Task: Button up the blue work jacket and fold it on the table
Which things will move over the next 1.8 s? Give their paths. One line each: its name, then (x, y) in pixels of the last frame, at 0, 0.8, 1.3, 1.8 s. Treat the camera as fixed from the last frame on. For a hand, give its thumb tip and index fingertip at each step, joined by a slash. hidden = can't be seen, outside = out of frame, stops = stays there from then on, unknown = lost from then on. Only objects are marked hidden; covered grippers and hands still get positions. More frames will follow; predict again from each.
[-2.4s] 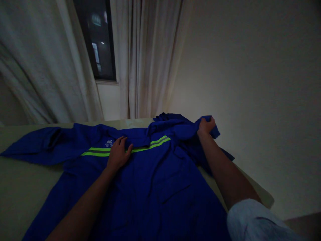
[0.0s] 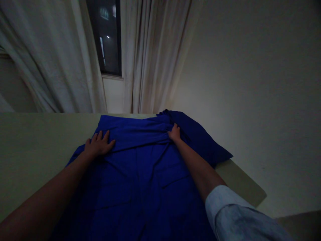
blue work jacket with neon stripes: (134, 175) (136, 176) (135, 181) (135, 183)
left hand: (115, 138)/(108, 132) (113, 138)/(104, 131) (95, 236)/(94, 201) outside
right hand: (168, 129)/(174, 122) (152, 136)/(155, 129) (185, 186)/(190, 168) outside/(156, 219)

